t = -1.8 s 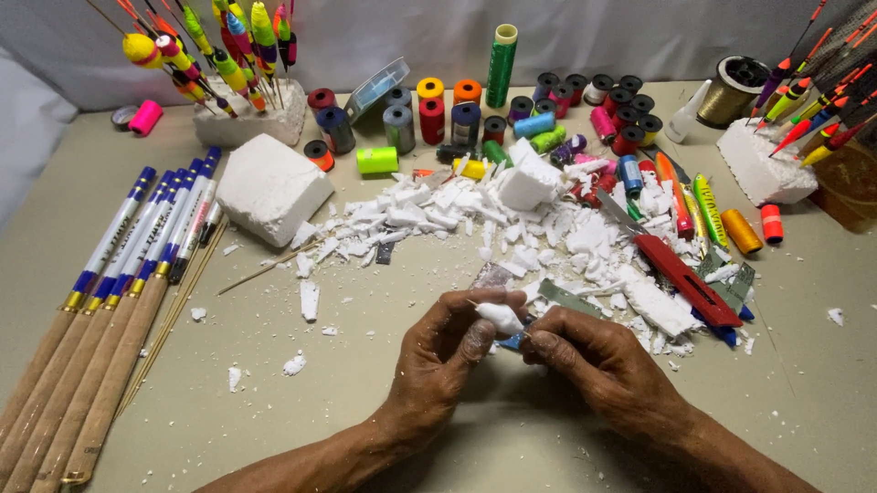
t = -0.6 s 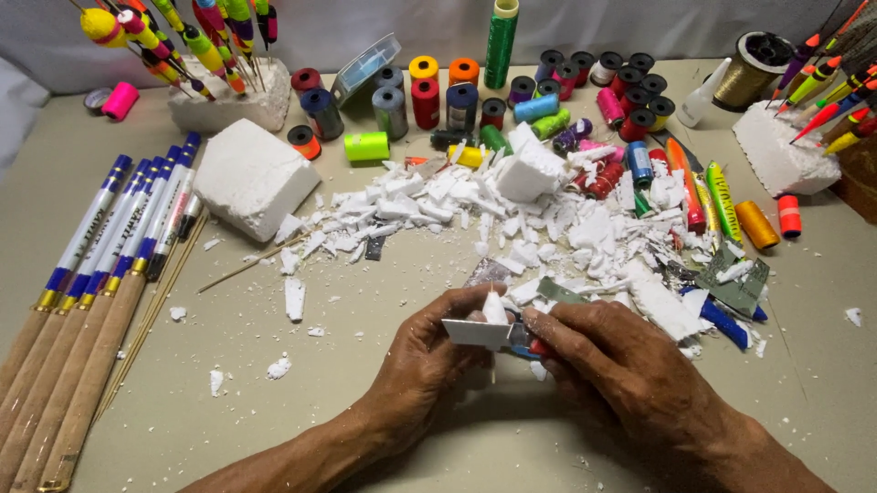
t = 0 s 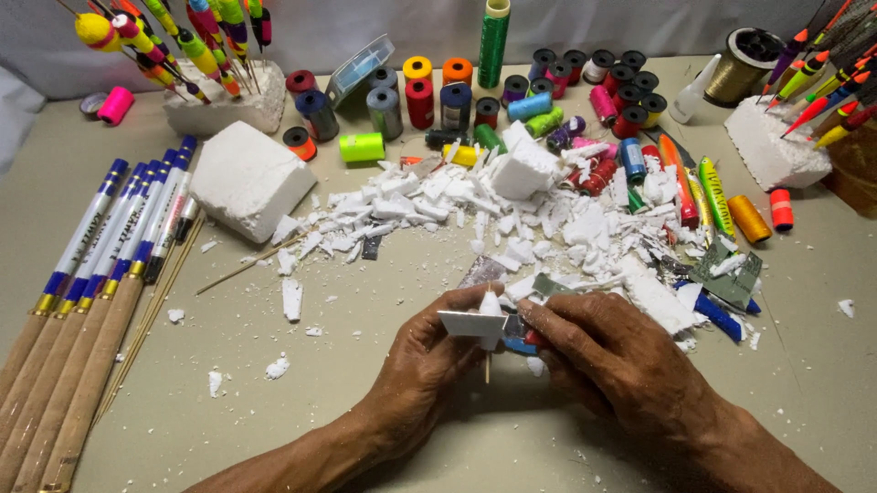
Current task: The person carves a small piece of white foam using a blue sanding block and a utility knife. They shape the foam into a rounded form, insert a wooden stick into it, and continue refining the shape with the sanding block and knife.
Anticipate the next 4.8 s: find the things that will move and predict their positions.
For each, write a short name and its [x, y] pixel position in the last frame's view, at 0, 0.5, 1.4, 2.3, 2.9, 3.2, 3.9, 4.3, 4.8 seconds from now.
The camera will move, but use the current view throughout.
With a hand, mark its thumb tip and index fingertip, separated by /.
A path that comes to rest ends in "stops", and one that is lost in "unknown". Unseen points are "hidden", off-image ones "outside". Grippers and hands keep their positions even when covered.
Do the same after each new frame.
small white foam float on a wooden stick: [489, 311] [488, 332] [492, 333] [489, 312] [487, 335] [491, 313] [488, 338] stops
left hand: [488, 326]/[499, 289] [485, 328]/[495, 291] [483, 326]/[500, 296] [472, 323]/[496, 290] [470, 323]/[489, 292] [463, 324]/[499, 291] [470, 324]/[493, 292] [475, 323]/[495, 295] [476, 322]/[498, 297]

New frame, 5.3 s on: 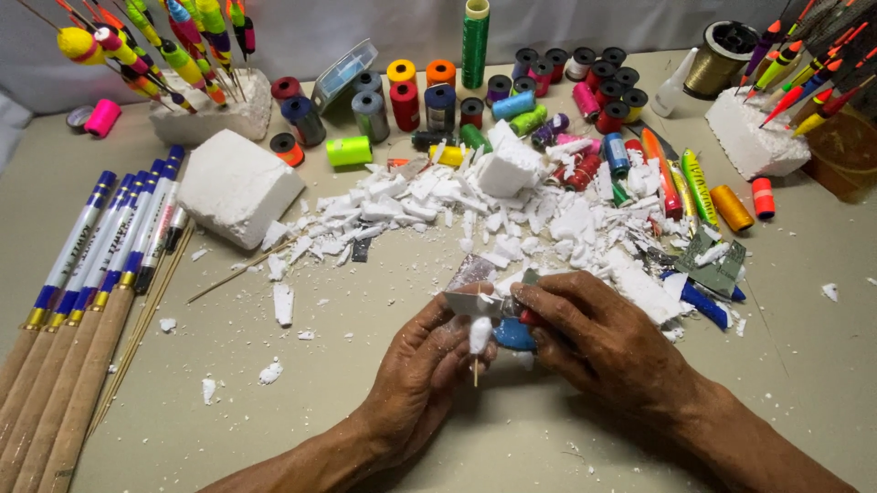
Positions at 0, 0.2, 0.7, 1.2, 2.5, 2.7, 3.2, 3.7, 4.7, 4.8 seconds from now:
small white foam float on a wooden stick: [480, 333] [480, 335] [475, 315] [481, 306] [477, 320] [482, 312] [495, 300] [538, 322] [523, 310] [514, 323]
red utility knife: [528, 316] [531, 321] [564, 253] [616, 302] stops
left hand: [465, 319]/[487, 292] [466, 320]/[486, 296] [464, 309]/[485, 278] [470, 317]/[485, 289] [446, 296]/[475, 305] [437, 295]/[475, 282] [455, 306]/[458, 251] [521, 355]/[521, 356] [496, 341]/[492, 299] [505, 350]/[498, 288]
right hand: [539, 326]/[516, 292] [541, 346]/[514, 292] [574, 295]/[554, 228] [531, 336]/[520, 308] [505, 351]/[508, 353] [508, 343]/[514, 350] [530, 331]/[532, 344] [565, 300]/[562, 305] [519, 339]/[513, 302] [514, 350]/[514, 315]

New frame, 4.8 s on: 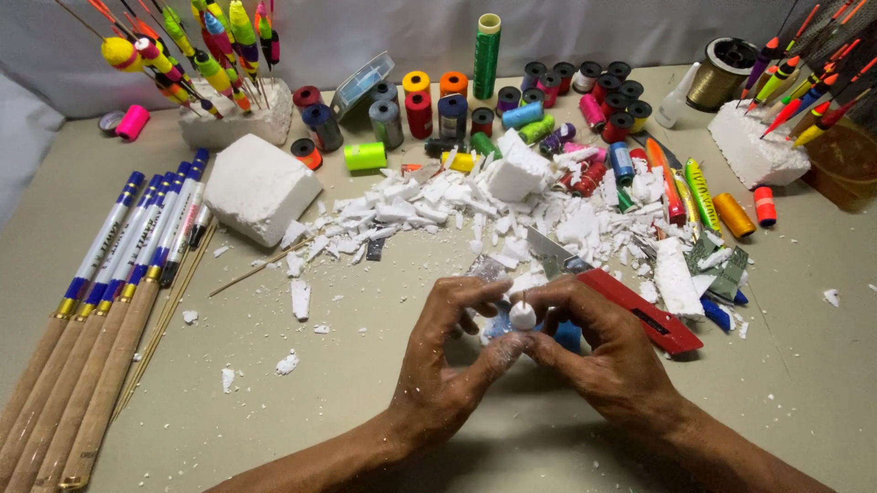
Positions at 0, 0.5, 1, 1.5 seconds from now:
small white foam float on a wooden stick: [522, 316] [504, 329] [487, 305] [492, 313]
left hand: [513, 340]/[507, 281] [510, 335]/[511, 304] [467, 290]/[475, 292] [472, 289]/[478, 314]
right hand: [522, 343]/[521, 310] [509, 354]/[508, 332] [541, 311]/[512, 300] [527, 342]/[524, 325]

